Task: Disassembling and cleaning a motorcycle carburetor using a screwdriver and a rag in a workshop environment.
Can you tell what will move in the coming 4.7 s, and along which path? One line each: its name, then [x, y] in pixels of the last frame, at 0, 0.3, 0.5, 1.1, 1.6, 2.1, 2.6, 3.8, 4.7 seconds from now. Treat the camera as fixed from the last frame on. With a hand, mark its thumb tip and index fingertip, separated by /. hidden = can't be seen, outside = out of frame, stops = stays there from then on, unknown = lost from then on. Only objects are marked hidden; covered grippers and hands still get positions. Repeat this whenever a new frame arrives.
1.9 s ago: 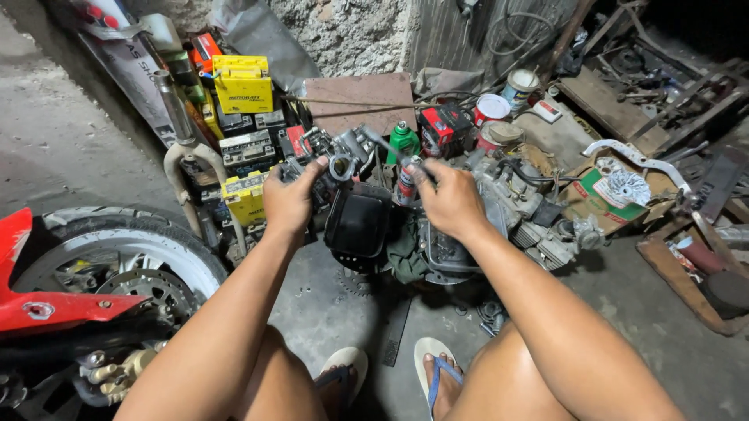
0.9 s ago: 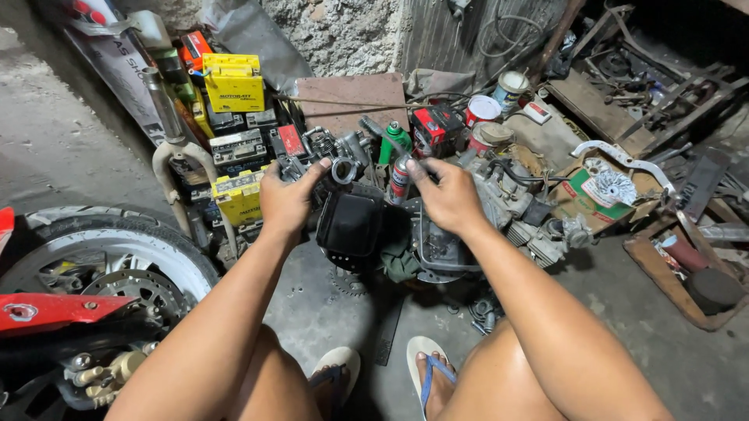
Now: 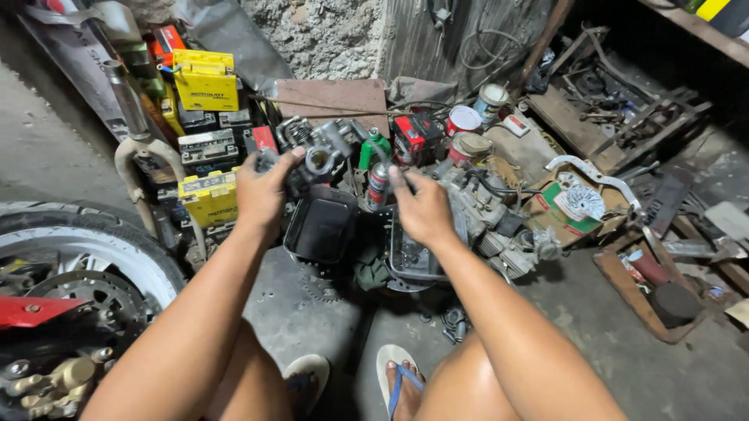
silver metal carburetor: [311, 152] [313, 147] [310, 147] [300, 147] [286, 161] [275, 160] [293, 157] [294, 151] [289, 147]
dark-handled cleaning brush: [380, 154] [402, 149] [396, 153] [383, 153] [351, 145] [328, 152] [339, 148] [339, 153] [356, 153]
left hand: [300, 150]/[282, 160] [295, 139]/[293, 153] [288, 139]/[287, 156] [277, 141]/[278, 160] [264, 156]/[267, 177] [246, 152]/[252, 171] [259, 156]/[252, 166] [272, 146]/[271, 165] [286, 150]/[265, 164]
right hand: [394, 171]/[393, 198] [423, 168]/[419, 195] [417, 171]/[420, 204] [393, 163]/[391, 178] [368, 154]/[379, 176] [353, 167]/[362, 179] [364, 161]/[370, 186] [367, 167]/[373, 186] [385, 168]/[401, 193]

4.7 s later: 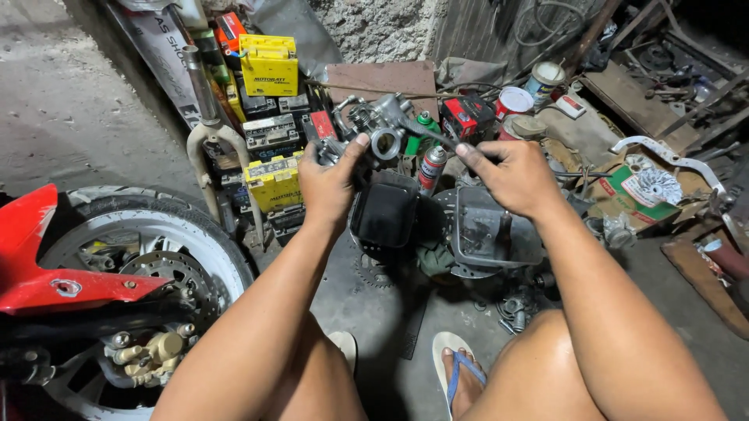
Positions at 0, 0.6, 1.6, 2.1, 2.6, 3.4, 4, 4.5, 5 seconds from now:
silver metal carburetor: [372, 132] [366, 133] [374, 155] [375, 151] [382, 144] [409, 166] [417, 172] [400, 164] [399, 138]
dark-handled cleaning brush: [435, 138] [437, 137] [441, 146] [440, 146] [452, 122] [425, 127] [419, 130] [403, 131] [380, 137]
left hand: [371, 134]/[347, 149] [365, 134]/[340, 148] [392, 179]/[351, 146] [389, 174]/[349, 142] [395, 173]/[354, 141] [422, 198]/[390, 157] [425, 208]/[397, 138] [408, 157]/[381, 137] [391, 155]/[381, 151]
right hand: [466, 153]/[480, 180] [465, 153]/[475, 174] [470, 162]/[468, 171] [472, 167]/[477, 187] [472, 147]/[482, 175] [441, 168]/[440, 137] [446, 165]/[442, 155] [434, 170]/[434, 160] [423, 171]/[420, 155]

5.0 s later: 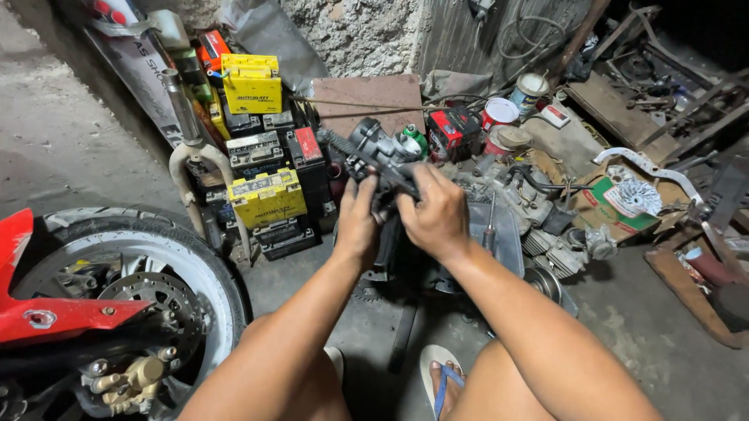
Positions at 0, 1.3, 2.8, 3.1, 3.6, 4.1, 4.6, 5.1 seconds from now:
silver metal carburetor: [380, 158] [353, 165] [350, 175] [350, 175] [350, 176] [350, 175] [347, 177] [358, 175]
dark-handled cleaning brush: [360, 158] [417, 182] hidden hidden hidden hidden hidden hidden
dark green rag: [420, 271] [420, 271] [420, 271] [419, 265] [417, 258] [419, 247] [422, 232] [427, 228]
left hand: [372, 175]/[365, 169] [388, 180]/[355, 168] [358, 164]/[340, 172] [358, 166]/[338, 172] [358, 167]/[338, 174] [357, 164]/[339, 172] [357, 169]/[340, 175] [374, 171]/[345, 173]
right hand: [404, 191]/[400, 176] [454, 196]/[450, 187] [425, 237]/[427, 219] [425, 255]/[428, 246] [419, 257]/[427, 247] [430, 228]/[434, 199] [426, 220]/[431, 210] [434, 180]/[441, 166]

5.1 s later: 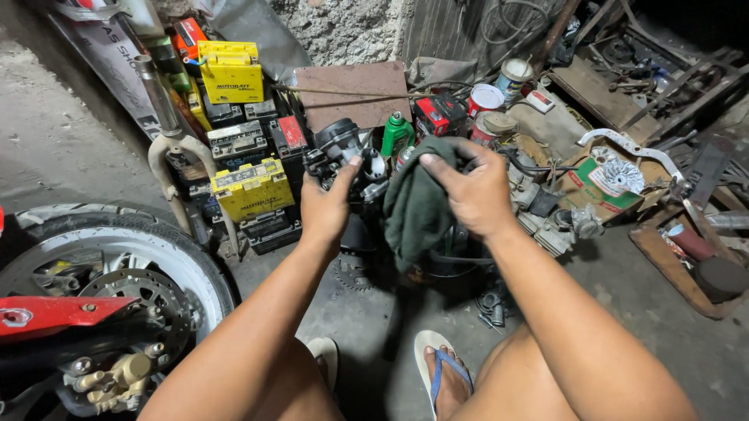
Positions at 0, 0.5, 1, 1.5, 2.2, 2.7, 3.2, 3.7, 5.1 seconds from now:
silver metal carburetor: [345, 160] [349, 155] [352, 137] [335, 139] [349, 139] [343, 143] [347, 158] [343, 146] [337, 170]
dark green rag: [417, 201] [406, 207] [403, 209] [389, 189] [396, 202] [387, 210] [387, 193] [377, 198] [388, 193]
left hand: [361, 154]/[332, 160] [374, 161]/[339, 159] [388, 164]/[316, 121] [347, 146]/[328, 139] [397, 174]/[313, 126] [364, 152]/[327, 135] [345, 145]/[335, 147] [349, 182]/[329, 137] [371, 202]/[338, 144]
right hand: [422, 161]/[428, 147] [385, 198]/[385, 142] [399, 160]/[409, 113] [370, 168]/[367, 155] [402, 142]/[405, 139] [374, 172]/[378, 154] [370, 183]/[365, 164] [364, 186]/[375, 132] [389, 188]/[373, 149]

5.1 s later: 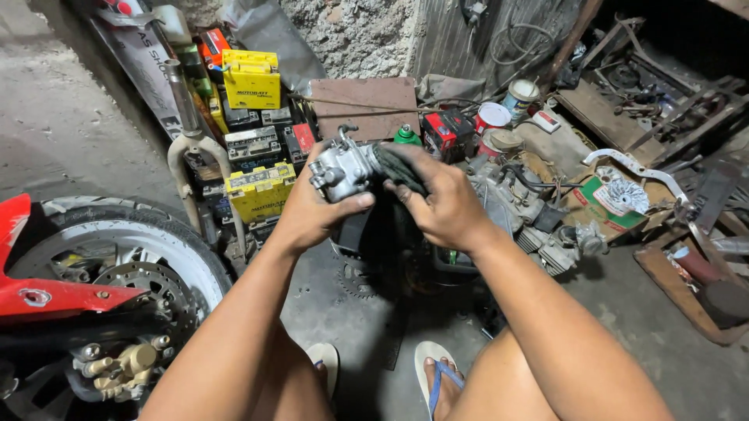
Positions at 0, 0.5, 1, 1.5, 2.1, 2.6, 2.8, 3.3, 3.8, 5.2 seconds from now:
silver metal carburetor: [346, 170] [336, 165] [344, 168] [369, 149] [358, 149] [341, 150] [343, 156] [342, 159] [345, 157] [334, 153]
dark green rag: [394, 187] [395, 204] [398, 198] [405, 191] [398, 189] [432, 168] [438, 164] [430, 207] [416, 213] [416, 226]
left hand: [377, 201]/[348, 147] [343, 182]/[335, 179] [368, 190]/[356, 185] [399, 189]/[357, 142] [396, 175]/[355, 139] [325, 144]/[346, 134] [298, 140]/[340, 136] [306, 143]/[340, 142] [310, 143]/[337, 137] [285, 130]/[330, 133]
right hand: [394, 189]/[381, 151] [378, 181]/[379, 152] [385, 185]/[383, 155] [400, 155]/[409, 134] [393, 162]/[399, 137] [434, 138]/[438, 116] [443, 132]/[449, 114] [423, 182]/[425, 171] [420, 210]/[421, 192] [419, 182]/[422, 171]

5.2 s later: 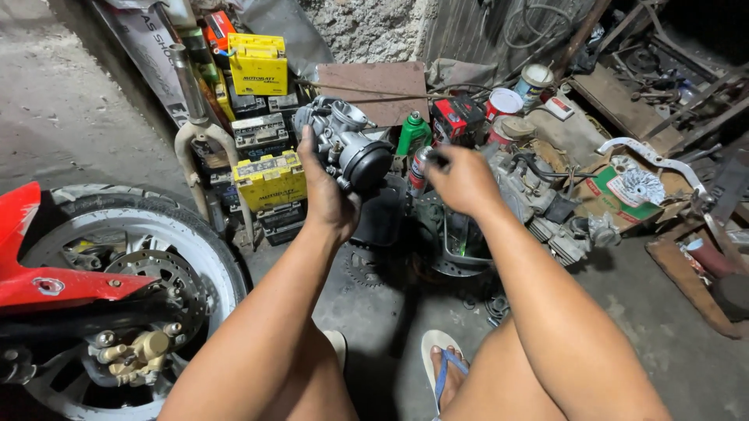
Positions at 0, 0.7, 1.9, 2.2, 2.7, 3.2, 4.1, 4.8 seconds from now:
silver metal carburetor: [345, 143] [390, 132] [377, 144] [381, 145] [380, 148] [380, 152] [389, 168] [383, 157]
dark green rag: [426, 220] [426, 220] [426, 220] [426, 220] [425, 211] [449, 194] [436, 152] [438, 167]
left hand: [295, 119]/[341, 121] [359, 132]/[381, 127] [380, 139]/[381, 144] [394, 146]/[380, 149] [392, 148]/[376, 151] [392, 151]/[377, 152] [416, 183]/[388, 164] [404, 175]/[386, 166]
right hand: [431, 172]/[434, 161] [406, 175]/[433, 120] [451, 202]/[457, 196] [442, 208]/[438, 207] [435, 211]/[433, 207] [458, 173]/[452, 171] [419, 178]/[425, 117] [430, 155]/[426, 105]

